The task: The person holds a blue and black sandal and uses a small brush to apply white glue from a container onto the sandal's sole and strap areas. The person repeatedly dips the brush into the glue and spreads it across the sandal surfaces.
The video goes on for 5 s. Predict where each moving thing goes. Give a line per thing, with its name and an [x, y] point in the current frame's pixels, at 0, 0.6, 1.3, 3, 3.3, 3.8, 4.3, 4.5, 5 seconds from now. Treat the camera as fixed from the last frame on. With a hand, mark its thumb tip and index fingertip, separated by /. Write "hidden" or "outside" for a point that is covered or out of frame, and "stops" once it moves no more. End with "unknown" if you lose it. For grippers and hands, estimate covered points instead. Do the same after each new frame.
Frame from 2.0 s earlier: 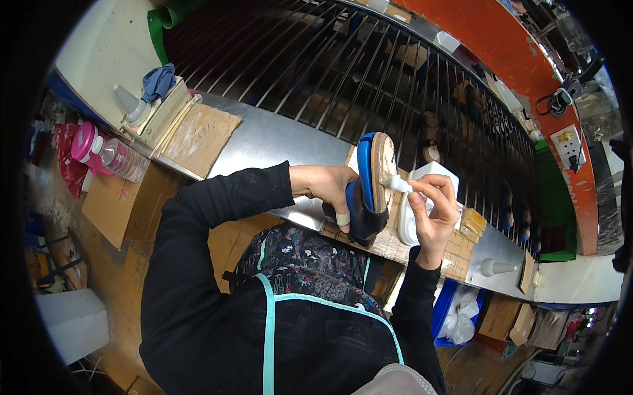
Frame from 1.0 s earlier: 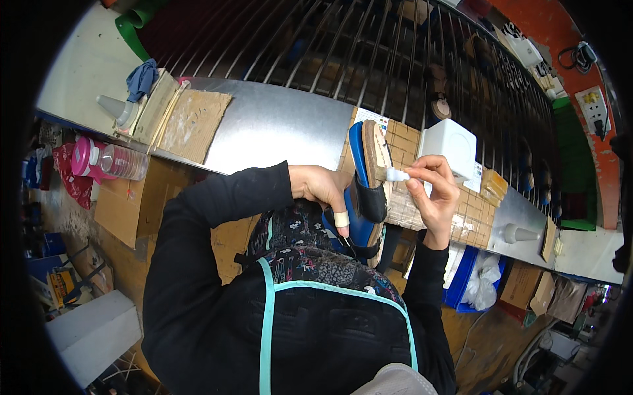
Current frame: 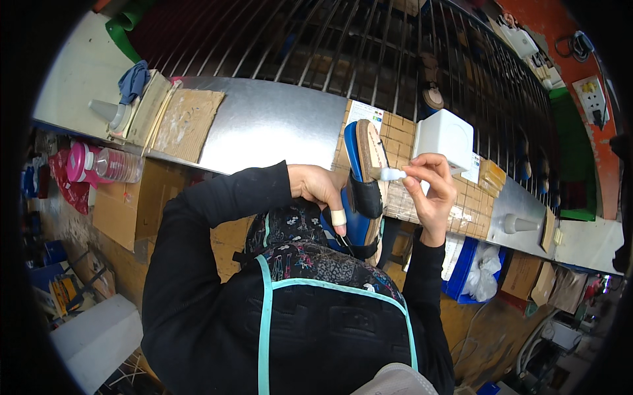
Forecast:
blue and black sandal: [363, 190] [362, 190] [329, 161] [378, 163] [368, 161] [365, 160] [371, 161] stops
small white glue brush: [396, 175] [399, 184] [431, 203] [407, 171] [395, 153] [399, 131] [398, 143] [400, 149] [406, 148]
left hand: [341, 231]/[364, 216] [341, 233]/[364, 221] [334, 166]/[364, 160] [361, 142]/[379, 155] [360, 154]/[367, 151] [359, 160]/[362, 150] [361, 149]/[368, 148] [363, 143]/[368, 152] [359, 124]/[377, 141]
right hand: [401, 178]/[404, 168] [405, 181]/[404, 171] [432, 213]/[435, 208] [418, 189]/[426, 179] [405, 173]/[410, 162] [408, 151]/[415, 141] [410, 159]/[416, 148] [410, 164]/[417, 154] [414, 168]/[419, 160]

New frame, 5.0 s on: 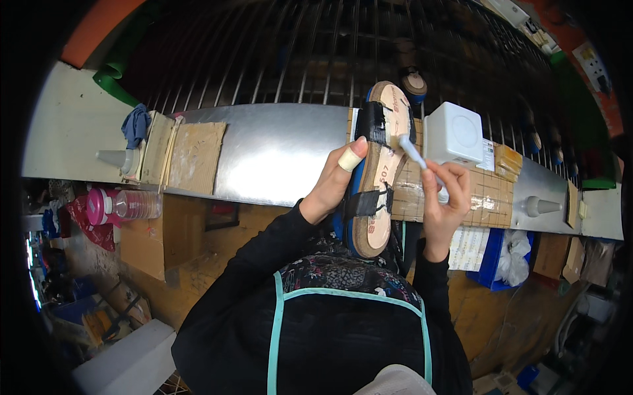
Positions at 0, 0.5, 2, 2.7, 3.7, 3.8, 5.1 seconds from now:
blue and black sandal: [377, 168] [370, 167] [373, 147] [375, 145] [365, 142] stops
small white glue brush: [411, 152] [393, 159] [395, 181] [397, 179] [397, 181] [395, 196] [395, 194]
left hand: [357, 137]/[382, 148] [353, 137]/[373, 149] [365, 118]/[373, 131] [366, 116]/[372, 131] [353, 114]/[362, 130] [350, 112]/[356, 128] [355, 101]/[364, 116]
right hand: [423, 172]/[427, 163] [405, 179]/[410, 168] [405, 194]/[410, 183] [410, 193]/[416, 182] [407, 200]/[409, 191] [405, 209]/[406, 201] [404, 205]/[409, 193]

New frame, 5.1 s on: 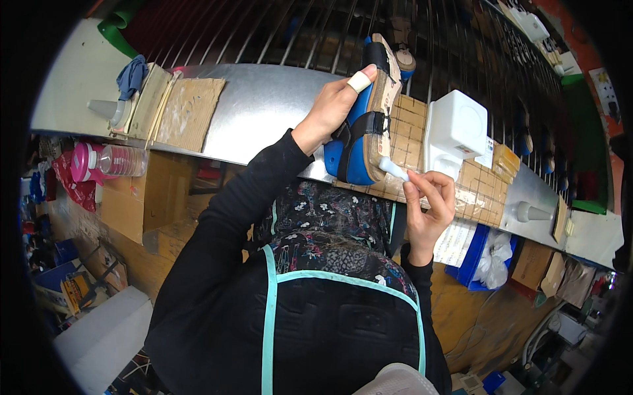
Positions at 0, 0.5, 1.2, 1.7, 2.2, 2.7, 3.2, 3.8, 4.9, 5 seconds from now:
blue and black sandal: [368, 114] [366, 125] [346, 169] [342, 204] [354, 184] [358, 110] [360, 117] [364, 121] [287, 79] [288, 79]
small white glue brush: [396, 171] [396, 165] [369, 158] [359, 177] [383, 146] [368, 160] [378, 164] [428, 159] [418, 182] [402, 168]
left hand: [369, 70]/[372, 90] [380, 68]/[394, 98] [366, 138]/[386, 175] [359, 164]/[382, 214] [363, 137]/[385, 176] [332, 67]/[375, 84] [349, 81]/[361, 102] [367, 100]/[359, 106] [254, 82]/[311, 88] [249, 83]/[300, 86]
right hand: [403, 183]/[410, 172] [405, 174]/[412, 162] [384, 158]/[381, 142] [374, 168]/[366, 157] [407, 150]/[404, 134] [386, 174]/[389, 159] [391, 179]/[397, 169] [395, 170]/[402, 162] [420, 189]/[416, 190] [411, 177]/[409, 176]

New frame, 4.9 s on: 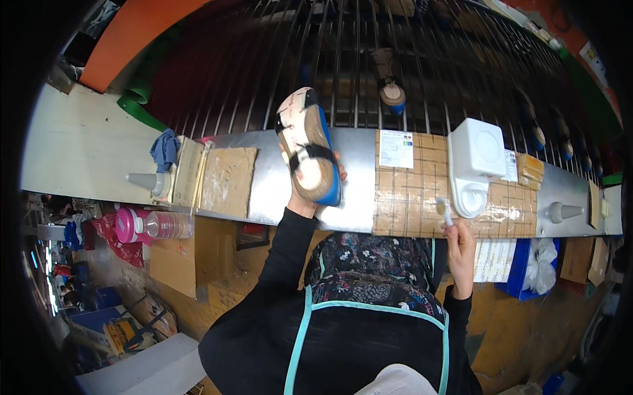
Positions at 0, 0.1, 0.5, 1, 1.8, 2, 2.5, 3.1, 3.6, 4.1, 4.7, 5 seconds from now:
blue and black sandal: [310, 146] [311, 143] [348, 165] [281, 91] [258, 78] [253, 75] stops
small white glue brush: [446, 214] [428, 207] [375, 111] [395, 172] [357, 171] [267, 173] [237, 163] [245, 149] [247, 144] [227, 117] [367, 111] [395, 89]
left hand: [281, 151]/[333, 147] [277, 151]/[323, 144] [313, 177]/[352, 160] [257, 92]/[292, 96] [227, 156]/[219, 143] [241, 210]/[228, 192] [253, 204]/[242, 187] [254, 202]/[242, 186] [254, 201]/[242, 186] [254, 205]/[242, 187] [247, 201]/[230, 187] [320, 190]/[323, 172]
right hand: [448, 221]/[446, 223] [437, 214]/[436, 212] [396, 128]/[399, 118] [404, 182]/[393, 189] [363, 187]/[356, 180] [285, 176]/[273, 166] [259, 179]/[245, 166] [265, 160]/[253, 147] [267, 152]/[257, 142] [245, 150]/[249, 148] [371, 115]/[356, 123] [377, 97]/[389, 107]

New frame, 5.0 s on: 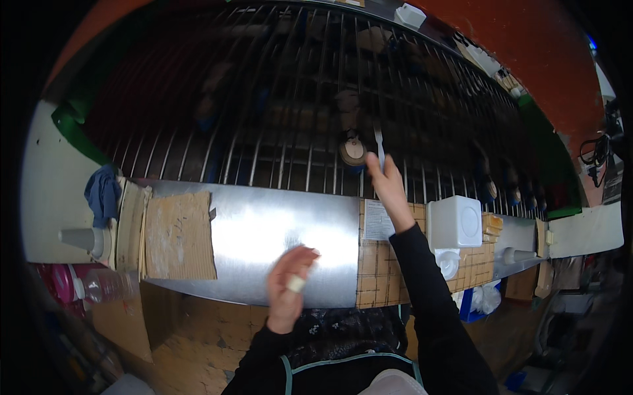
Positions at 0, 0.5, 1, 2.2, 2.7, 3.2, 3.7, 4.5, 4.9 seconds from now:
small white glue brush: [381, 150] [394, 128] [512, 197] [491, 206] [506, 238] [490, 266] [471, 248] [462, 262] [450, 268]
blue and black sandal: [351, 136] [365, 155] [356, 282] [343, 268] [349, 264] [356, 270] [361, 276] [351, 273] [340, 289]
yellow rubber block: [492, 226] [492, 226] [492, 226] [486, 223] [493, 241] stops
left hand: [301, 270]/[301, 247] [324, 258]/[340, 239] [332, 310]/[354, 255] [334, 281]/[339, 252] [354, 282]/[357, 248] [377, 294]/[379, 250] [386, 304]/[389, 264] [367, 301]/[370, 262] [356, 321]/[324, 247]
right hand: [362, 158]/[368, 167] [367, 150]/[383, 148] [503, 210]/[491, 206] [476, 227]/[487, 218] [487, 243]/[499, 235] [496, 263]/[483, 264] [468, 256]/[461, 255] [466, 276]/[466, 273] [459, 280]/[461, 278]

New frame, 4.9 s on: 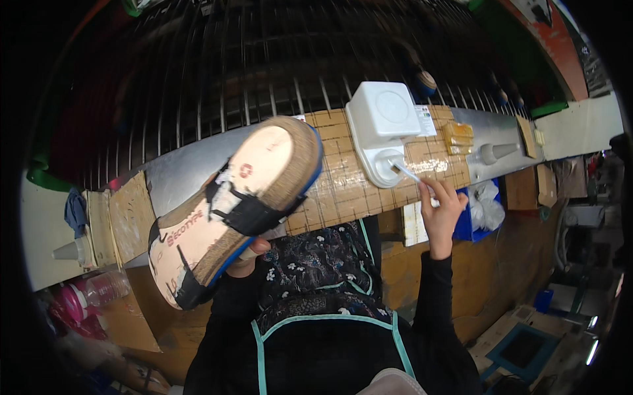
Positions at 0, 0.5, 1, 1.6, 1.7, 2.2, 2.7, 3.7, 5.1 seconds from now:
small white glue brush: [407, 173] [398, 167] [402, 174] [398, 159] [387, 172] [343, 155] [352, 134] [353, 153] [356, 154]
blue and black sandal: [235, 209] [219, 212] [234, 204] [302, 188] [306, 185] [304, 196] [304, 192] [308, 191] [300, 196]
left hand: [262, 244]/[222, 175] [225, 210]/[179, 192] [172, 198]/[160, 150] [310, 173]/[283, 152] [310, 168]/[288, 151] [304, 188]/[299, 175] [304, 190]/[301, 179] [308, 185]/[309, 172] [303, 178]/[289, 160]
right hand: [422, 184]/[424, 182] [413, 178]/[414, 174] [418, 177]/[419, 179] [410, 177]/[419, 169] [396, 187]/[407, 175] [360, 174]/[361, 161] [371, 151]/[377, 137] [375, 165]/[379, 150] [370, 174]/[371, 159]

